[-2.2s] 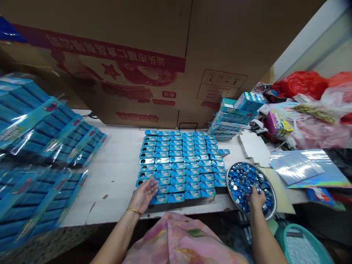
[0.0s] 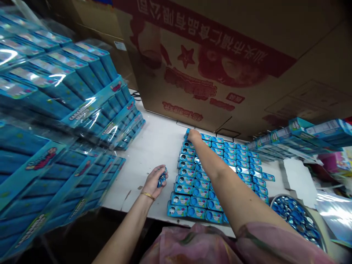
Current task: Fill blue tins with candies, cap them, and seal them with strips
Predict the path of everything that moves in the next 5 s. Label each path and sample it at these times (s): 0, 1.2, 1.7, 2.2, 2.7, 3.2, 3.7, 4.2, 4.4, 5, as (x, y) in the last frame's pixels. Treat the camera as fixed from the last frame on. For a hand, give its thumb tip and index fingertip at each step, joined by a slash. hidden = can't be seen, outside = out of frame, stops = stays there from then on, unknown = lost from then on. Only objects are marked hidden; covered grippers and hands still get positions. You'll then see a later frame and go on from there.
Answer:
handful of blue caps: (162, 178) (160, 181) (164, 185) (163, 185) (166, 186) (165, 189) (167, 190) (163, 187) (164, 186) (170, 188)
left hand: (166, 169)/(164, 167) (161, 169)/(165, 168) (166, 169)/(169, 170) (162, 170)/(164, 176) (160, 167)/(170, 177) (165, 172)/(170, 177) (161, 170)/(172, 180) (164, 178)/(168, 176) (163, 177)/(168, 174) (169, 177)/(174, 179)

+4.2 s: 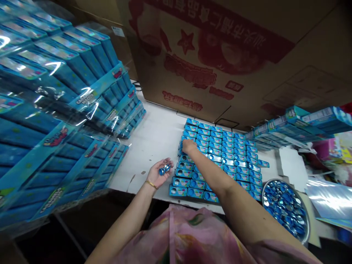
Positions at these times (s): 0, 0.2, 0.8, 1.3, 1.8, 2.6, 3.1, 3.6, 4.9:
handful of blue caps: (164, 169) (165, 168) (171, 170) (177, 171) (168, 169) (175, 171) (174, 172) (169, 172) (167, 176)
left hand: (165, 161)/(169, 160) (165, 161)/(168, 158) (170, 161)/(175, 163) (178, 162)/(177, 164) (167, 160)/(172, 159) (179, 167)/(179, 165) (178, 167)/(180, 164) (172, 167)/(171, 164) (159, 163)/(170, 166)
right hand: (183, 151)/(184, 144) (183, 151)/(183, 145) (179, 162)/(174, 163) (182, 160)/(182, 159) (183, 157)/(184, 151) (180, 164)/(175, 164) (184, 164)/(179, 162) (184, 163)/(183, 158) (172, 172)/(171, 168)

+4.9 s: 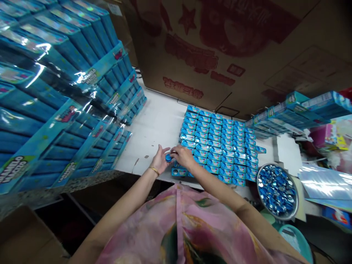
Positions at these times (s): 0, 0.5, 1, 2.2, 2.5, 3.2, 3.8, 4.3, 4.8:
metal bowl of blue caps: (277, 191) (277, 191) (277, 191) (277, 191) (277, 191) (274, 246) (251, 200) hidden hidden
handful of blue caps: (168, 158) (162, 165) (165, 169) hidden hidden hidden hidden hidden hidden
left hand: (160, 145)/(171, 149) (154, 151)/(163, 154) (158, 154)/(168, 157) (173, 159)/(169, 156) (220, 169)/(215, 159) (279, 202)/(275, 196) (268, 192)/(271, 186) (264, 187)/(272, 184) (266, 187)/(272, 184)
right hand: (173, 154)/(172, 151) (181, 160)/(178, 158) unknown

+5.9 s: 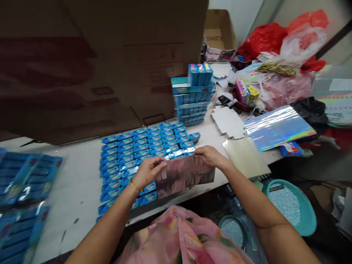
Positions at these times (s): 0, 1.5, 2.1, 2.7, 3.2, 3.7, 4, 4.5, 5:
holographic sticker sheet: (185, 175) (141, 173) stops
holographic sealing strip: hidden (97, 165) (102, 143) (106, 142) stops
holographic sealing strip: hidden hidden hidden hidden hidden (113, 163) (102, 157) (96, 150) (104, 149)
left hand: (167, 165)/(167, 164) (70, 161)/(84, 161) (90, 142)/(91, 140) (95, 147)/(98, 144) (109, 167)/(111, 170) (109, 165)/(112, 167) (86, 159)/(100, 158) (90, 151)/(90, 149) (98, 154)/(102, 150)
right hand: (196, 157)/(194, 160) (89, 156)/(94, 156) (101, 139)/(102, 141) (107, 141)/(106, 140) (115, 167)/(113, 164) (115, 164)/(114, 165) (103, 151)/(105, 152) (102, 145)/(103, 147) (105, 145)/(106, 145)

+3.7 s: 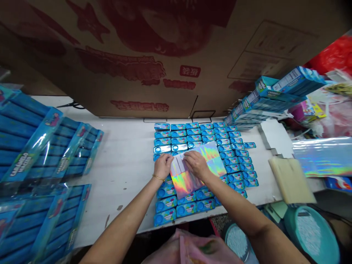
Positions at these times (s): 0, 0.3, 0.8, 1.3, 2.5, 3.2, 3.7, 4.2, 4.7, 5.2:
holographic sealing strip: (178, 156) (174, 148) (157, 135) (159, 135) (162, 134) stops
holographic sealing strip: hidden hidden hidden hidden hidden (174, 154) (158, 142) (159, 143) (162, 141) (162, 141)
left hand: (173, 157)/(174, 159) (161, 147)/(167, 148) (153, 136)/(149, 132) (152, 139)/(154, 135) (187, 156)/(186, 157) (168, 157)/(165, 153) (151, 143)/(148, 139) (150, 145)/(150, 141) (186, 160)/(184, 159) (187, 159)/(186, 160)
right hand: (186, 160)/(183, 160) (180, 142)/(180, 144) (165, 132)/(164, 134) (166, 132)/(164, 131) (198, 162)/(196, 162) (180, 151)/(180, 153) (164, 140)/(164, 142) (165, 143)/(161, 140) (195, 153)/(190, 151) (206, 162)/(203, 162)

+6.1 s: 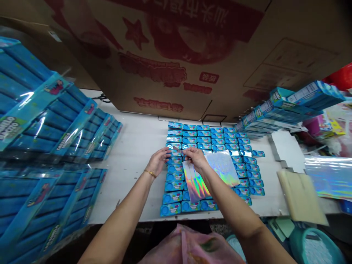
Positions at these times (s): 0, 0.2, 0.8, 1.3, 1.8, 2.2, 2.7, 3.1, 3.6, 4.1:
holographic sealing strip: (176, 151) (175, 149) (170, 147) (174, 144) (173, 145) (171, 145) (170, 145) (170, 146) (169, 146) (173, 146)
left hand: (168, 151)/(170, 148) (170, 149)/(170, 148) (165, 146)/(164, 147) (177, 150)/(178, 147) (161, 146)/(161, 143) (166, 146)/(164, 144) (165, 145)/(164, 143) (165, 145)/(164, 143) (165, 145)/(164, 142) (180, 151)/(178, 146)
right hand: (183, 151)/(184, 152) (180, 150)/(181, 151) (176, 144)/(175, 146) (214, 146)/(209, 144) (181, 145)/(178, 146) (179, 144)/(177, 145) (177, 145)/(176, 146) (179, 143)/(178, 145) (176, 150)/(171, 144) (208, 152)/(203, 147)

